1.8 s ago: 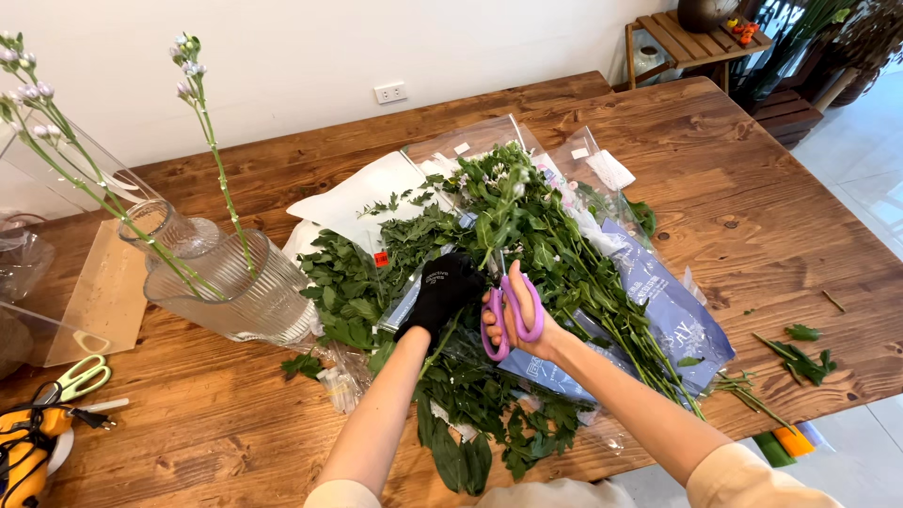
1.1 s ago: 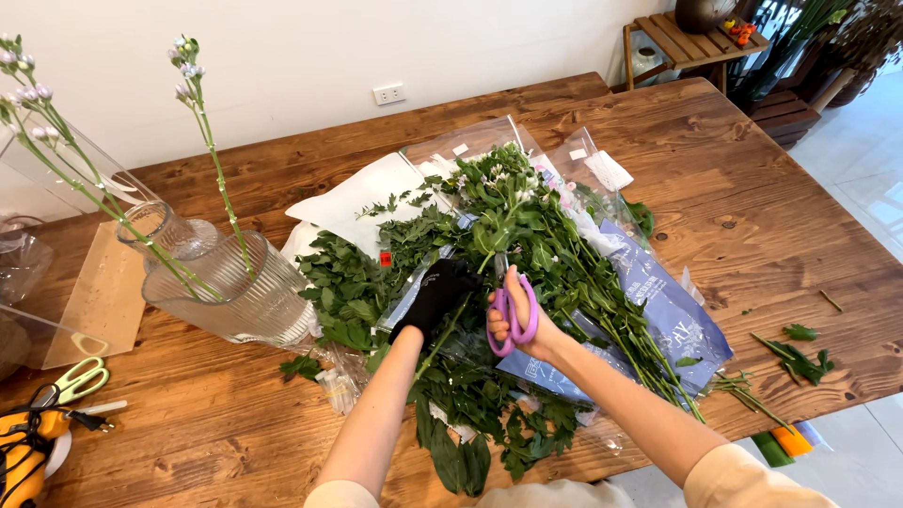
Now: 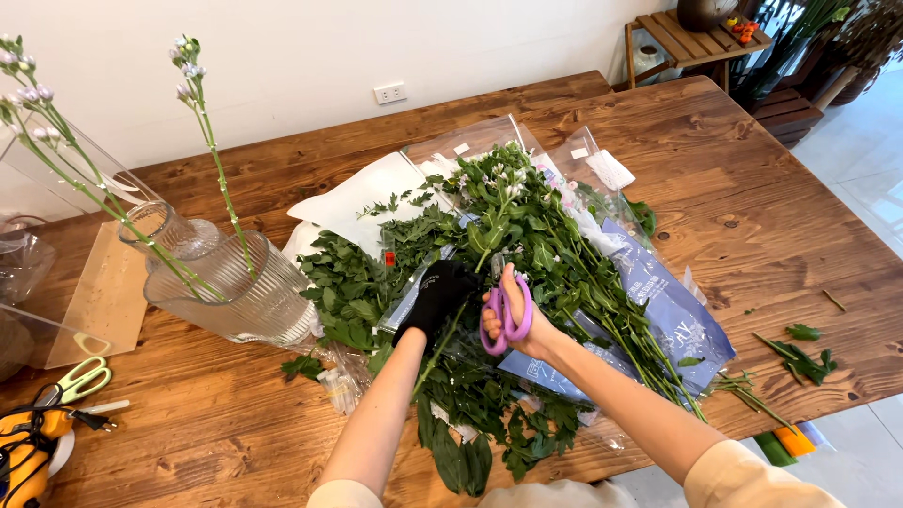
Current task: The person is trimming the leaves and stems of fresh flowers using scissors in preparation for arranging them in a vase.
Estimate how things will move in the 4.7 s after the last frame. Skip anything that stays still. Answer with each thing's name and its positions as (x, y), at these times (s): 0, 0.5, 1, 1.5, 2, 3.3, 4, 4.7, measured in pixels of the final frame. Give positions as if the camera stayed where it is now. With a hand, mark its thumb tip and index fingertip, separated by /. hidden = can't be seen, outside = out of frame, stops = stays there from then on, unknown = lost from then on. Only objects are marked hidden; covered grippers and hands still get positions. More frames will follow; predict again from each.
purple-handled scissors: (505, 301) (506, 306) (510, 308) (510, 309) (513, 305) (545, 282) (518, 300) (518, 299)
left hand: (479, 279)/(473, 288) (476, 279)/(463, 287) (480, 280)/(467, 284) (475, 283)/(459, 290) (480, 282)/(464, 288) (472, 294)/(461, 300) (476, 298)/(460, 304) (484, 295)/(466, 300)
right hand: (511, 264)/(485, 299) (488, 280)/(487, 311) (487, 282)/(493, 311) (517, 266)/(486, 310) (526, 265)/(487, 307) (557, 245)/(525, 276) (522, 264)/(494, 302) (522, 260)/(495, 297)

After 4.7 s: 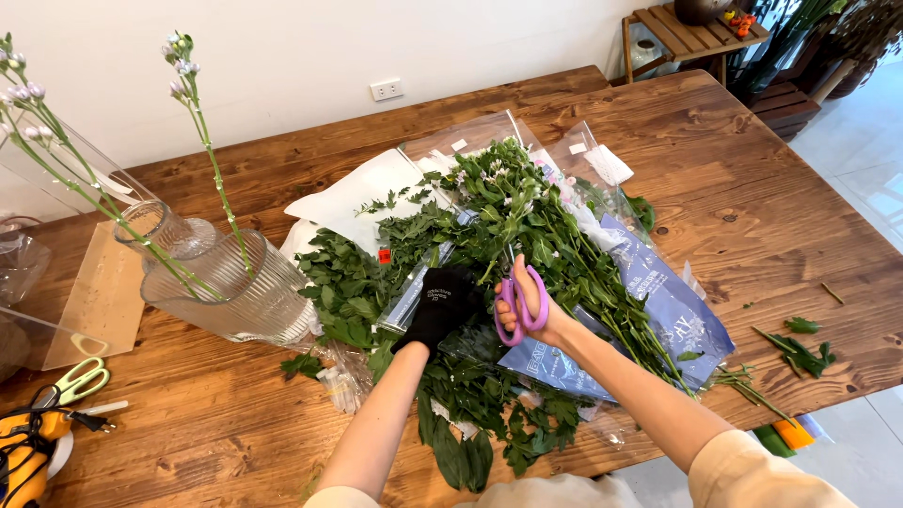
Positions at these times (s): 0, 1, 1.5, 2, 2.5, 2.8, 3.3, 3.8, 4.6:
left hand: (483, 289)/(465, 294) (468, 288)/(466, 292) (468, 283)/(466, 286) (462, 296)/(455, 299) (467, 294)/(455, 297) (464, 296)/(452, 300) (463, 297)/(453, 301) (469, 299)/(457, 300) (455, 300)/(452, 301)
right hand: (521, 253)/(495, 291) (525, 258)/(489, 299) (527, 254)/(487, 292) (487, 295)/(508, 303) (500, 302)/(537, 283) (510, 304)/(531, 282) (524, 254)/(516, 294) (519, 250)/(496, 296) (491, 276)/(493, 294)

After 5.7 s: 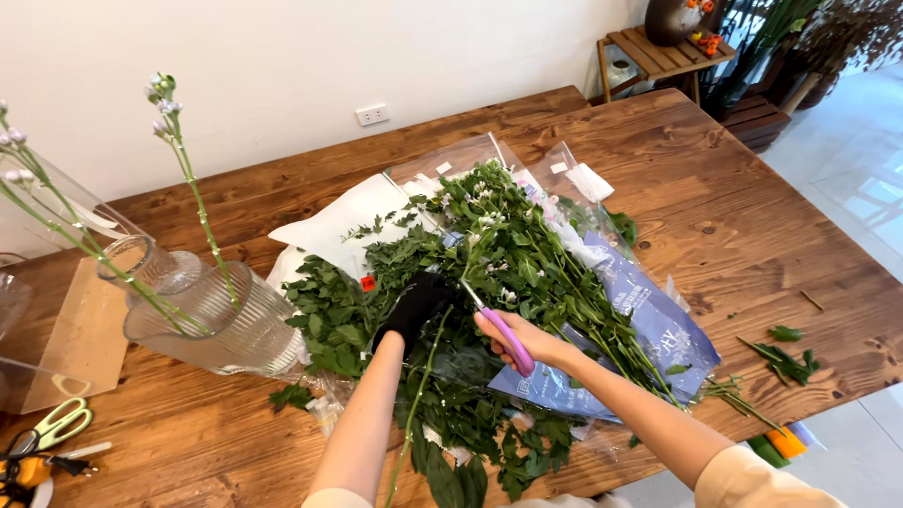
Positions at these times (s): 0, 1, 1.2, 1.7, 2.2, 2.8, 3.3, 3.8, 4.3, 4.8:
long flower stem with pale buds: (449, 308) (433, 298) (411, 285) (429, 293) (432, 296) (436, 306) (441, 304) (442, 304) (448, 307) (449, 306)
left hand: (457, 299)/(457, 299) (445, 289)/(444, 291) (426, 272)/(427, 273) (450, 284)/(442, 283) (451, 280)/(442, 285) (460, 292)/(450, 291) (454, 295)/(449, 300) (457, 293)/(444, 296) (465, 295)/(453, 296) (464, 292)/(453, 292)
right hand: (475, 317)/(482, 332) (477, 300)/(470, 331) (482, 297)/(473, 329) (488, 292)/(478, 323) (490, 288)/(465, 329) (503, 281)/(475, 322) (506, 292)/(489, 327) (499, 291)/(484, 329) (493, 287)/(477, 325) (500, 282)/(477, 321)

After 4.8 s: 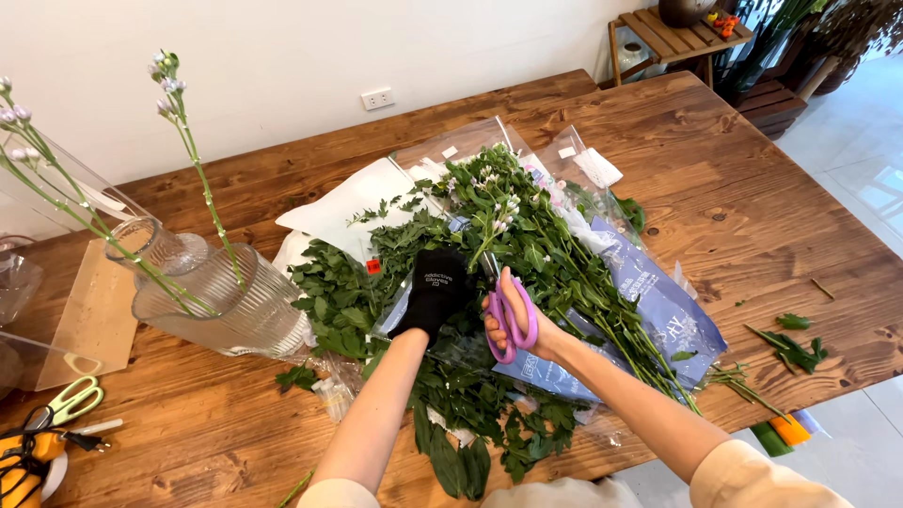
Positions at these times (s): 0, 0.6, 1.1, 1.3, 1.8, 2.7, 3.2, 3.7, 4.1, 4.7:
left hand: (470, 277)/(458, 276) (470, 283)/(459, 281) (462, 281)/(451, 284) (459, 282)/(453, 288) (464, 281)/(456, 286) (466, 281)/(453, 286) (471, 285)/(455, 289) (474, 285)/(457, 289) (463, 296)/(461, 296) (454, 292)/(459, 291)

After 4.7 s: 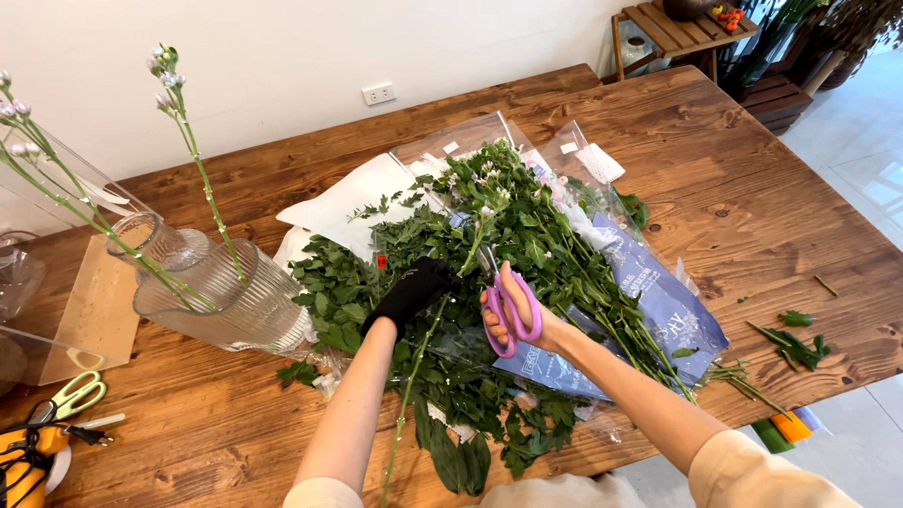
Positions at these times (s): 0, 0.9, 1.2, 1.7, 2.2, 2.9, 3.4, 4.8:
purple-handled scissors: (506, 301) (506, 295) (507, 294) (512, 297) (517, 298) (521, 298) (529, 293) (532, 300)
left hand: (453, 286)/(459, 285) (464, 287)/(465, 286) (464, 287)/(464, 286) (469, 282)/(462, 283) (466, 289)/(467, 290) (474, 289)/(468, 288) (470, 283)/(461, 288) (478, 293)/(468, 291)
right hand: (507, 261)/(482, 301) (521, 252)/(483, 289) (522, 250)/(484, 286) (518, 255)/(490, 292) (520, 259)/(492, 296) (519, 260)/(498, 296) (538, 256)/(509, 289) (527, 260)/(515, 301)

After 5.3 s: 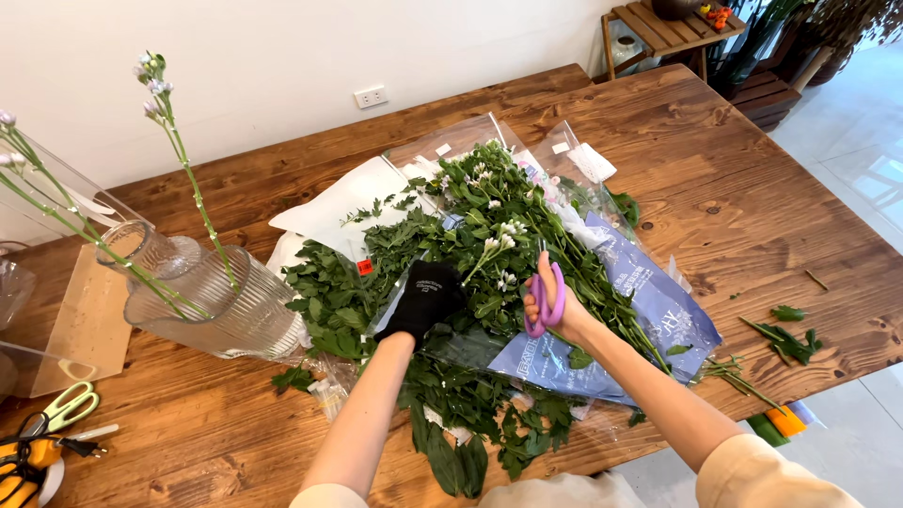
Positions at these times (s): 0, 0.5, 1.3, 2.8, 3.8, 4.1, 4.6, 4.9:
purple-handled scissors: (543, 286) (531, 292) (529, 284) (543, 282) (547, 287) (544, 287) (573, 261) (565, 269)
long flower stem with pale buds: (449, 299) (453, 299) (459, 302) (457, 304) (460, 306) (459, 306) (456, 293) (450, 279)
right hand: (544, 253)/(524, 287) (534, 255)/(509, 290) (532, 244)/(505, 280) (563, 241)/(520, 277) (569, 250)/(525, 282) (561, 251)/(522, 285) (602, 230)/(556, 251) (591, 236)/(545, 260)

